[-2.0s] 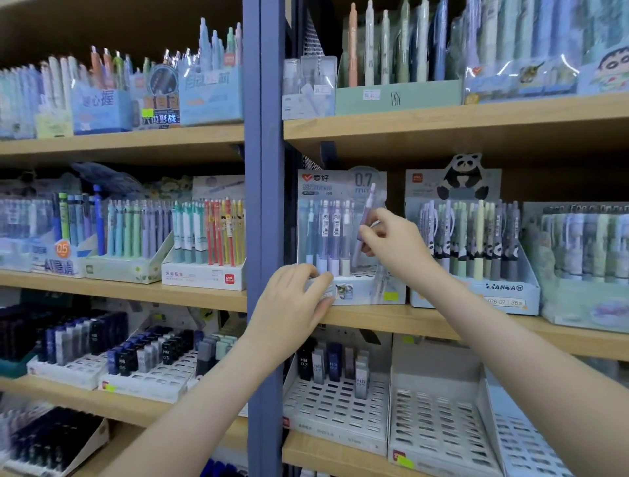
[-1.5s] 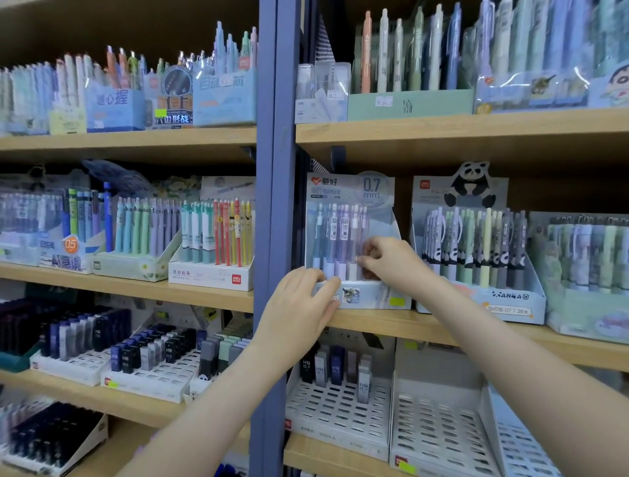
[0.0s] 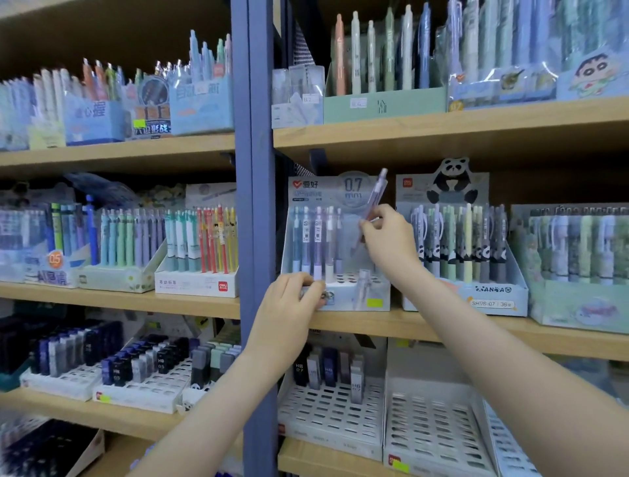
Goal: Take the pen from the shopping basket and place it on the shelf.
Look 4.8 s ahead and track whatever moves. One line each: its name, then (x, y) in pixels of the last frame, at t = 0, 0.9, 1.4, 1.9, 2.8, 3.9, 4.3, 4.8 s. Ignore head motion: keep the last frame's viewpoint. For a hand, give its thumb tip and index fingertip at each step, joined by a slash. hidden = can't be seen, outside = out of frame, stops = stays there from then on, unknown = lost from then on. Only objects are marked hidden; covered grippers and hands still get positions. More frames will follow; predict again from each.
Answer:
lilac pen: (371, 209) (355, 226) (350, 238) (358, 242) hidden hidden hidden hidden
left hand: (316, 292)/(314, 287) (317, 301)/(325, 275) (313, 302)/(321, 276) (310, 297)/(321, 272) (355, 386)/(355, 353) outside outside outside
right hand: (364, 219)/(362, 216) (352, 234)/(349, 237) (360, 249)/(354, 251) (357, 236)/(361, 203) (385, 368)/(371, 335) outside outside outside

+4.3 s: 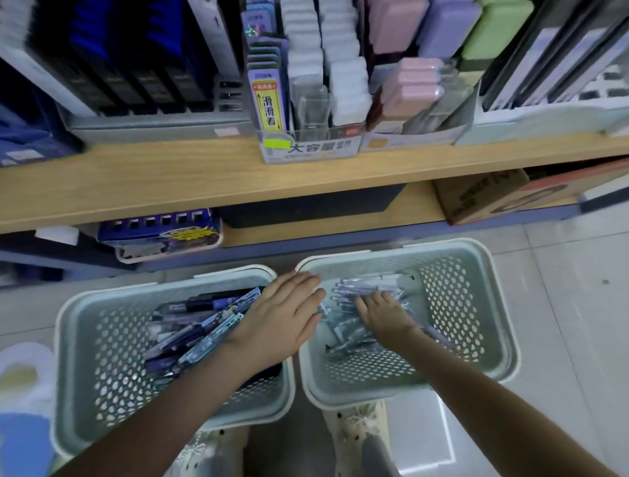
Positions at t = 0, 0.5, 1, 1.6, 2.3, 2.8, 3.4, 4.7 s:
bunch of pastel pens: (359, 295) (361, 295) (353, 293) (332, 286) (350, 285) (348, 291) (338, 306) hidden
left hand: (319, 306)/(316, 286) (318, 307)/(316, 290) (345, 313)/(313, 259) (360, 310)/(353, 269) (368, 329)/(376, 285) (359, 309)/(352, 335) (361, 329)/(352, 357) unknown
right hand: (377, 317)/(356, 287) (385, 329)/(371, 303) (375, 300)/(378, 290) (336, 301)/(337, 271) (325, 310)/(330, 292) (337, 292)/(323, 267) (363, 244)/(358, 203) unknown

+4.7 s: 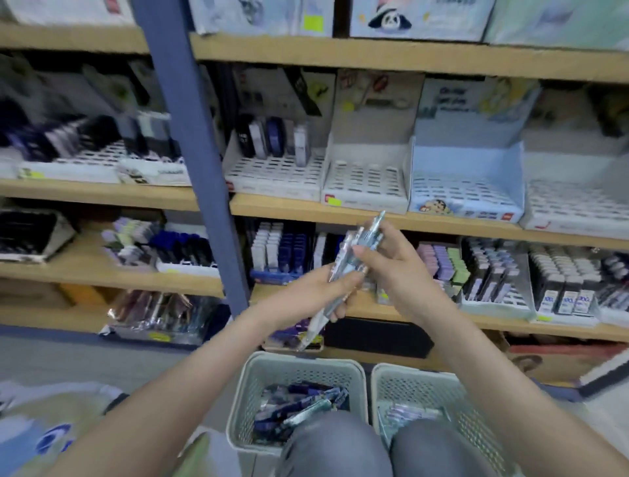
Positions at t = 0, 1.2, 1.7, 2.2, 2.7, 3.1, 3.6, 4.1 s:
bunch of pastel pens: (342, 275) outside outside outside outside outside outside outside
left hand: (362, 273)/(359, 290) outside outside outside outside outside outside outside
right hand: (350, 247)/(354, 223) outside outside outside outside outside outside outside

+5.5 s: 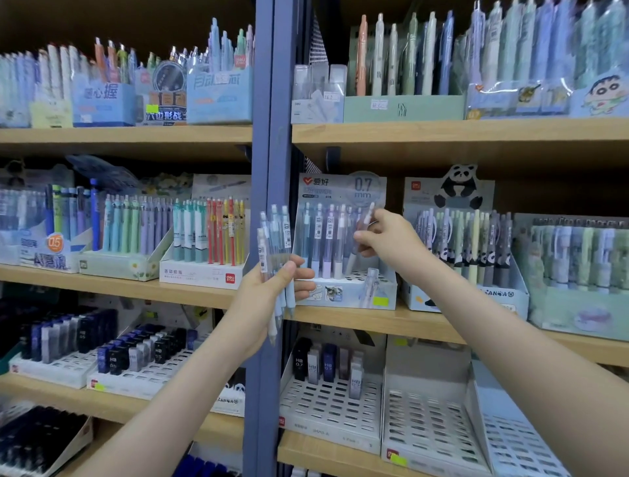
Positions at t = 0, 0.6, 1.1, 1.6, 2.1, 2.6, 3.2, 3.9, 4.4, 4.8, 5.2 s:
bunch of pastel pens: (277, 268) (281, 271) (274, 270) (274, 263) (269, 267) (289, 275) (257, 269) (241, 273) (246, 278) (262, 280) (290, 278)
pale pink pen: (360, 239) (370, 227) (373, 222) (366, 228) (363, 236) hidden hidden hidden hidden hidden hidden
light blue pen: hidden hidden hidden hidden hidden (307, 263) (346, 215) (306, 227) (305, 241) (295, 243) hidden
left hand: (292, 261)/(301, 262) (295, 263)/(304, 263) (289, 263)/(298, 261) (288, 258)/(297, 255) (283, 262)/(293, 260) (306, 270)/(320, 269) (275, 264)/(288, 259) (261, 265)/(273, 260) (267, 266)/(281, 261) (285, 275)/(302, 274) (314, 260)/(328, 258)
right hand: (358, 231)/(358, 227) (366, 220)/(369, 219) (373, 221)/(374, 183) (373, 228)/(368, 197) (376, 236)/(363, 198) (311, 222)/(317, 218) (349, 199)/(349, 197) (306, 207)/(306, 178) (303, 227)/(303, 192) (284, 227)/(284, 201) (386, 191)/(378, 188)

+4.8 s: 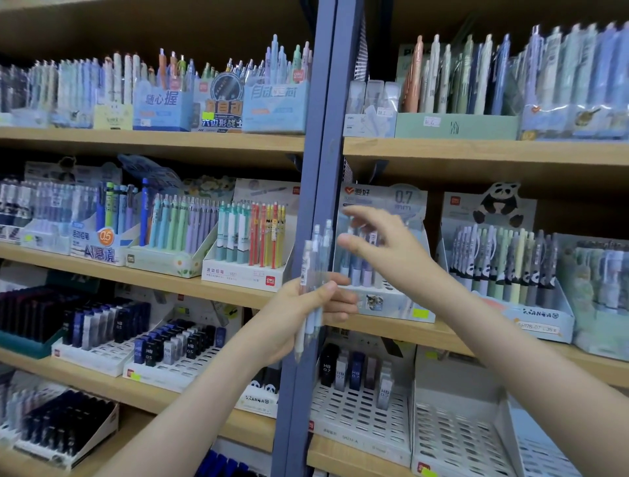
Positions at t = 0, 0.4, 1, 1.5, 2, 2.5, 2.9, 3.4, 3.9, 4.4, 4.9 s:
bunch of pastel pens: (313, 285) (337, 285) (334, 276) (328, 279) (333, 284) (344, 286) (363, 285) hidden hidden hidden hidden
light blue pen: hidden (423, 224) (426, 240) (421, 242) (412, 248) (413, 250) hidden hidden hidden hidden hidden
lavender blue pen: hidden hidden hidden hidden hidden hidden (370, 274) (428, 221) (406, 242) (390, 249) (391, 249)
left hand: (337, 282)/(351, 282) (362, 269)/(374, 268) (357, 265)/(369, 262) (351, 268)/(364, 265) (357, 273)/(371, 270) (371, 280)/(383, 286) (391, 285)/(401, 294) (372, 271)/(380, 285) (357, 271)/(362, 284) (363, 279)/(369, 292) (368, 282)/(371, 295)
right hand: (337, 235)/(336, 211) (437, 206)/(429, 202) (430, 220)/(428, 200) (424, 223)/(423, 203) (422, 235)/(415, 211) (430, 241)/(415, 211) (373, 250)/(374, 218) (437, 208)/(430, 208) (410, 228)/(406, 233) (391, 237)/(386, 241) (390, 240)/(387, 245)

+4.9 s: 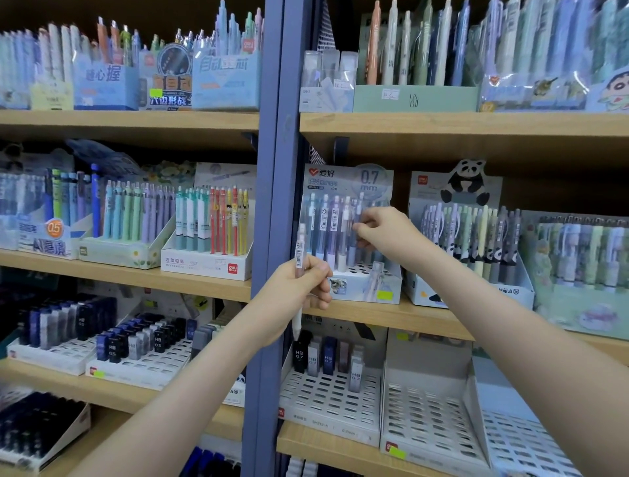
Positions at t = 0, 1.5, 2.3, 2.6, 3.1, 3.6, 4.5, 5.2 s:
white pen: (299, 280) (299, 270) (398, 206) (390, 220) (374, 230) (371, 234) (372, 232) hidden
left hand: (328, 265)/(331, 279) (322, 250)/(329, 262) (352, 264)/(345, 236) (342, 287)/(347, 267) (345, 286)/(348, 266) (336, 283)/(346, 265) (328, 291)/(341, 269) outside
right hand: (354, 222)/(351, 227) (346, 245)/(355, 241) (406, 188)/(403, 190) (391, 205)/(392, 207) (374, 215)/(378, 213) (369, 229)/(370, 192) (380, 238)/(385, 198) outside

